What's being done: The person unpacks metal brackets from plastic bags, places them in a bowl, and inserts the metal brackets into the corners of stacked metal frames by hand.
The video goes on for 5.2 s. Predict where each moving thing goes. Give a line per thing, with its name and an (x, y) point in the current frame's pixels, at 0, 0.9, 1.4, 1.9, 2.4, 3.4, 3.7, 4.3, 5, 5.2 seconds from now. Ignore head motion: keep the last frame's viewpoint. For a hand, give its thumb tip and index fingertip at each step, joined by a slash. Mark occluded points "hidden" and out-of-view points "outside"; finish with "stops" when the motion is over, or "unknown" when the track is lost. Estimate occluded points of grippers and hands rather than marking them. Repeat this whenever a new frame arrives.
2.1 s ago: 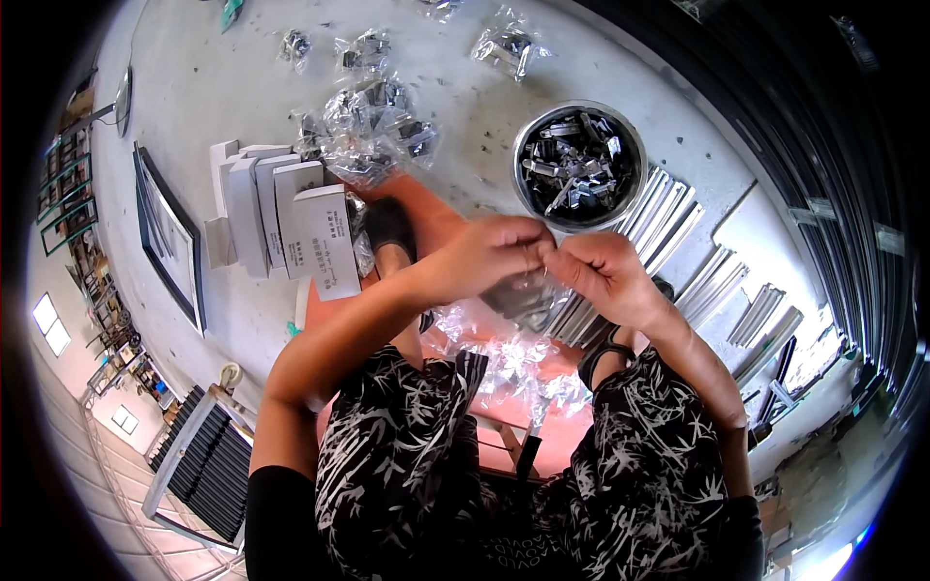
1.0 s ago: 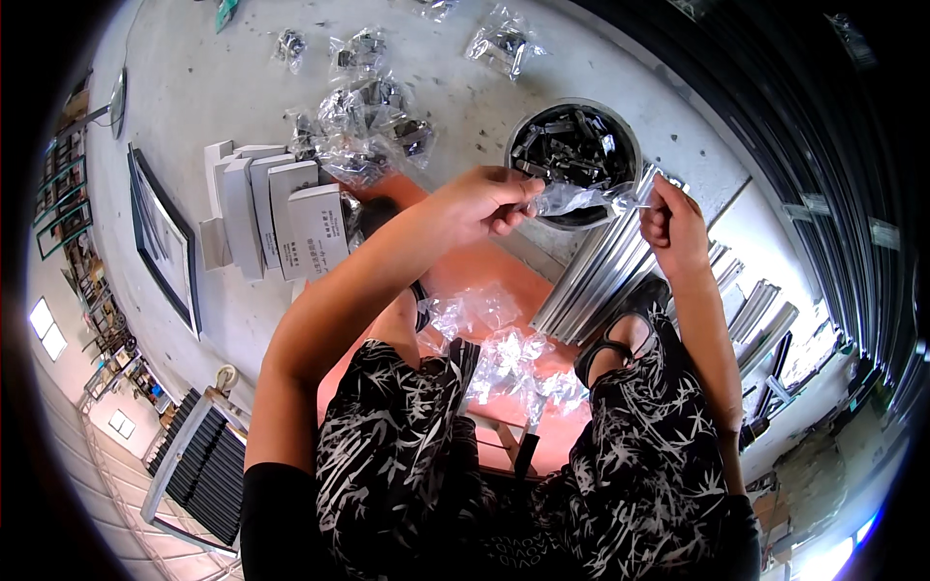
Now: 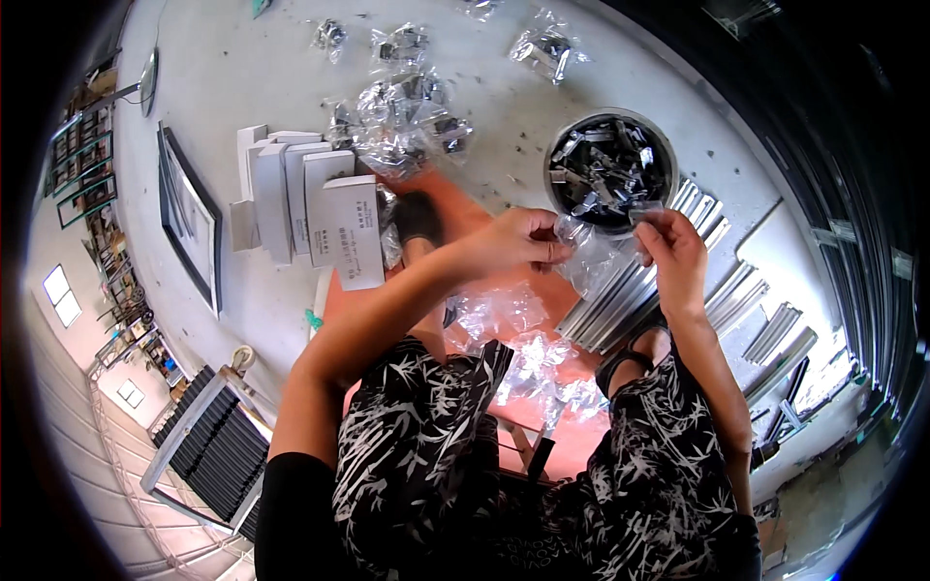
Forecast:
clear plastic bracket bag: (398, 155) (395, 157) (532, 243) (556, 279) (568, 254) (629, 215) (621, 220) (513, 308) (518, 297) (518, 297)
left hand: (564, 253)/(570, 245) (397, 149)/(387, 142) (508, 220)/(508, 213) (578, 227)/(571, 228) (575, 179)/(569, 200) (604, 179)/(601, 189) (597, 181)/(590, 181) (510, 296)/(517, 288) outside/(438, 562) outside
right hand: (641, 225)/(640, 217) (567, 336)/(565, 311) (564, 252)/(572, 216) (574, 253)/(592, 253) (597, 247)/(612, 257) (665, 211)/(658, 228) (659, 216)/(646, 216) (602, 296)/(602, 278) (591, 208)/(576, 191) (617, 198)/(603, 180)

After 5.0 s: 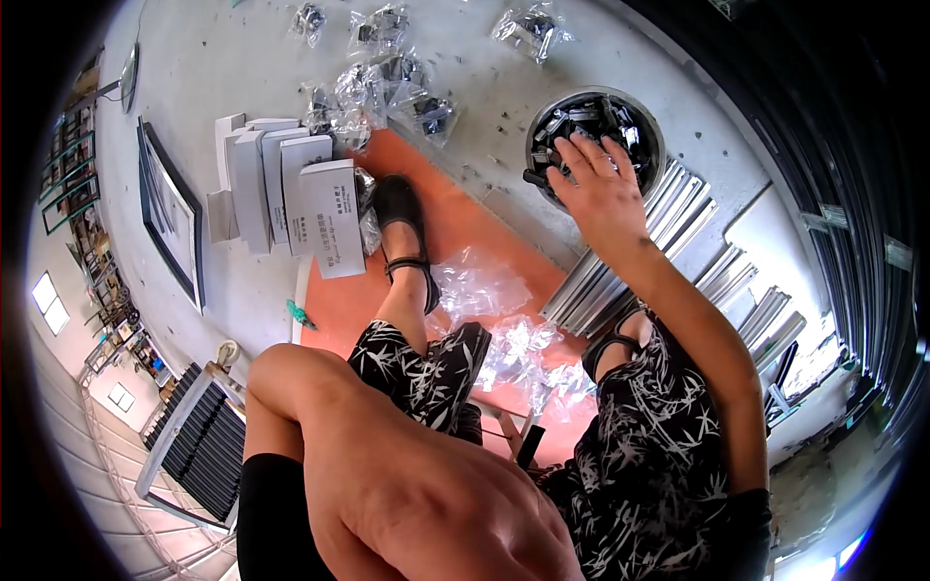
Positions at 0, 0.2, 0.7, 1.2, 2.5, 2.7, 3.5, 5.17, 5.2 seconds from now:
steel bowl of metal brackets: (594, 148) (594, 148) (594, 148) (595, 149) (714, 308) (762, 381) (712, 538) (819, 499) (820, 493)
small folding stool: (509, 434) (509, 434) (509, 434) (509, 434) (509, 434) (509, 434) hidden (549, 453) (551, 456)
left hand: outside/(429, 567) outside outside (513, 194)/(515, 179) (404, 235)/(414, 226) (373, 290)/(383, 284) (349, 340)/(359, 330) (576, 426)/(558, 419) (578, 429)/(559, 423)
right hand: (579, 189)/(564, 172) (606, 179)/(592, 161) (615, 190)/(611, 173) (635, 192)/(649, 174) (695, 337)/(697, 317) (721, 390)/(726, 378) (691, 513)/(697, 503) (791, 489)/(794, 481) (791, 486)/(794, 477)

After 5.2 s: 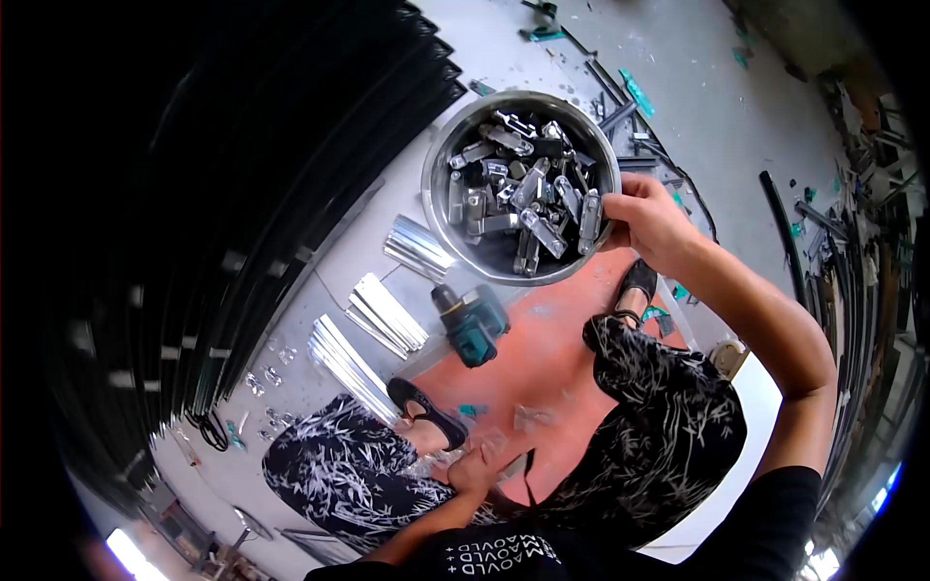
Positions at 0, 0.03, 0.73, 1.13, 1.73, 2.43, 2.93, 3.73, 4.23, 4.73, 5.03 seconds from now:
steel bowl of metal brackets: (522, 187) (525, 179) (598, 52) (630, 78) (638, 90) (553, 61) (490, 177) (484, 91) (497, 50) (516, 50) (554, 46)
small folding stool: (510, 474) (516, 473) (562, 362) stops
left hand: (486, 449)/(479, 456) (489, 448)/(483, 457) (587, 336)/(582, 348) (536, 308)/(531, 310) (486, 287)/(450, 299) (479, 298)/(444, 323) (400, 319)/(409, 262) (575, 344)/(577, 310) (580, 352)/(590, 337) (567, 340)/(565, 329) (578, 358)/(574, 348)
right hand: (600, 205)/(584, 200) (604, 198)/(588, 195) (668, 94)/(656, 94) (680, 109)/(669, 113) (700, 121)/(691, 123) (627, 96)/(617, 99) (589, 163)/(568, 158) (577, 93)/(568, 96) (581, 56)/(573, 73) (602, 65)/(587, 78) (632, 75)/(619, 86)

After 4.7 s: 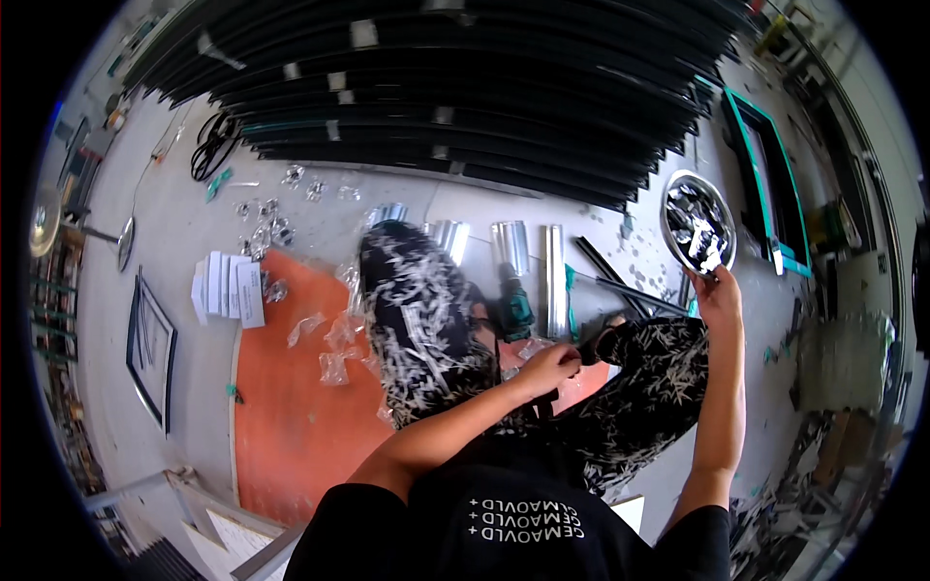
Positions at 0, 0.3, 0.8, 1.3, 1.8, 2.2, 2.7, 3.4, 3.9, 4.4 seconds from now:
steel bowl of metal brackets: (697, 224) (713, 238) (708, 238) (641, 268) (647, 264) stops
left hand: (581, 364)/(580, 361) (569, 384)/(565, 381) (584, 327)/(585, 331) (617, 289)/(616, 297) (621, 271)/(621, 277) (624, 279)/(622, 286) (610, 273)/(612, 275) (617, 270)/(617, 274) (610, 272)/(614, 276) (613, 265)/(617, 268)
right hand: (717, 266)/(705, 265) (725, 280)/(716, 279) (716, 270)/(711, 270) (643, 293)/(643, 292) (650, 296)/(655, 293) (656, 298)/(656, 292) (642, 282)/(646, 278) (648, 277)/(650, 274) (635, 283)/(634, 277) (638, 268)/(641, 266)

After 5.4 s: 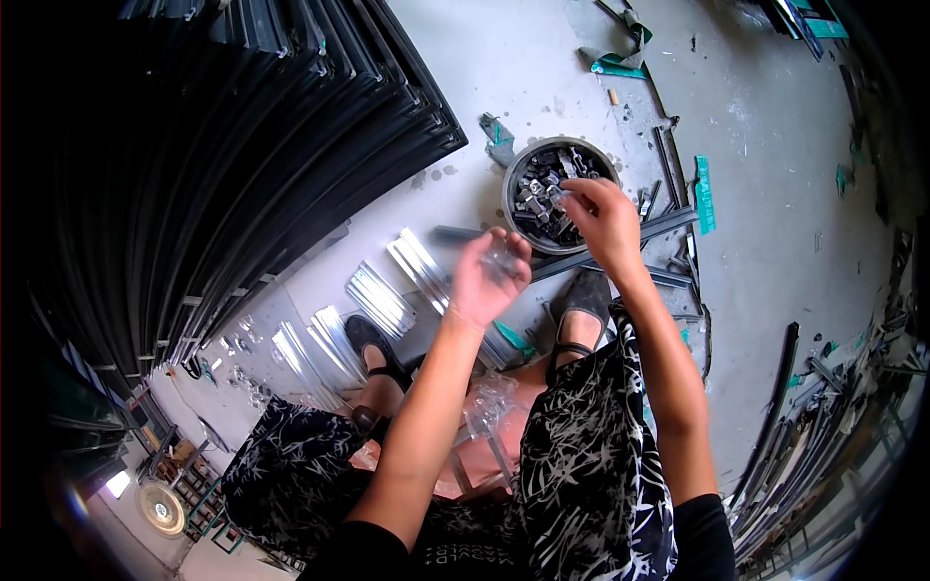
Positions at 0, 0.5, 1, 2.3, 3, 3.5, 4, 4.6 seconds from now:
right hand: (559, 204)/(559, 192) (560, 195)/(561, 184) (580, 219)/(574, 203) (575, 211)/(569, 201) (582, 192)/(589, 188) (595, 213)/(600, 206) (575, 224)/(576, 209) (578, 228)/(589, 219)

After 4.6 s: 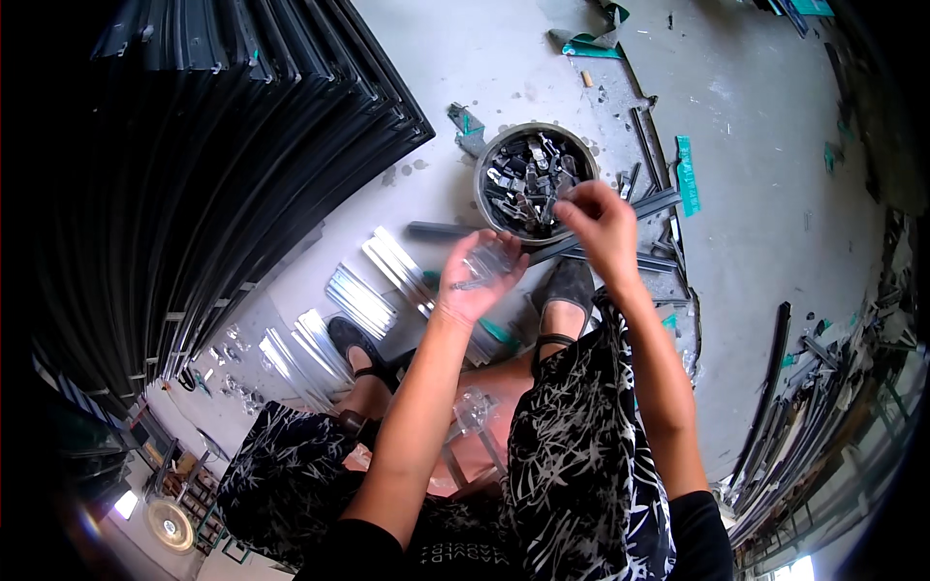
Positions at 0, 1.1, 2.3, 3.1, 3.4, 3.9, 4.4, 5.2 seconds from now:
handful of metal brackets: (485, 264) (489, 265) (482, 255) (488, 260) (481, 277) (471, 276) (467, 277) hidden
left hand: (479, 233)/(489, 235) (479, 236)/(491, 232) (471, 229)/(482, 223) (476, 231)/(491, 225) (475, 240)/(487, 242) (460, 240)/(472, 242) (457, 245)/(467, 247) unknown
right hand: (555, 216)/(566, 206) (551, 221)/(557, 220) (564, 226)/(557, 206) (530, 240)/(525, 216) (579, 193)/(579, 180) (561, 166)/(558, 160) (560, 215)/(551, 198) (569, 178)/(565, 178)

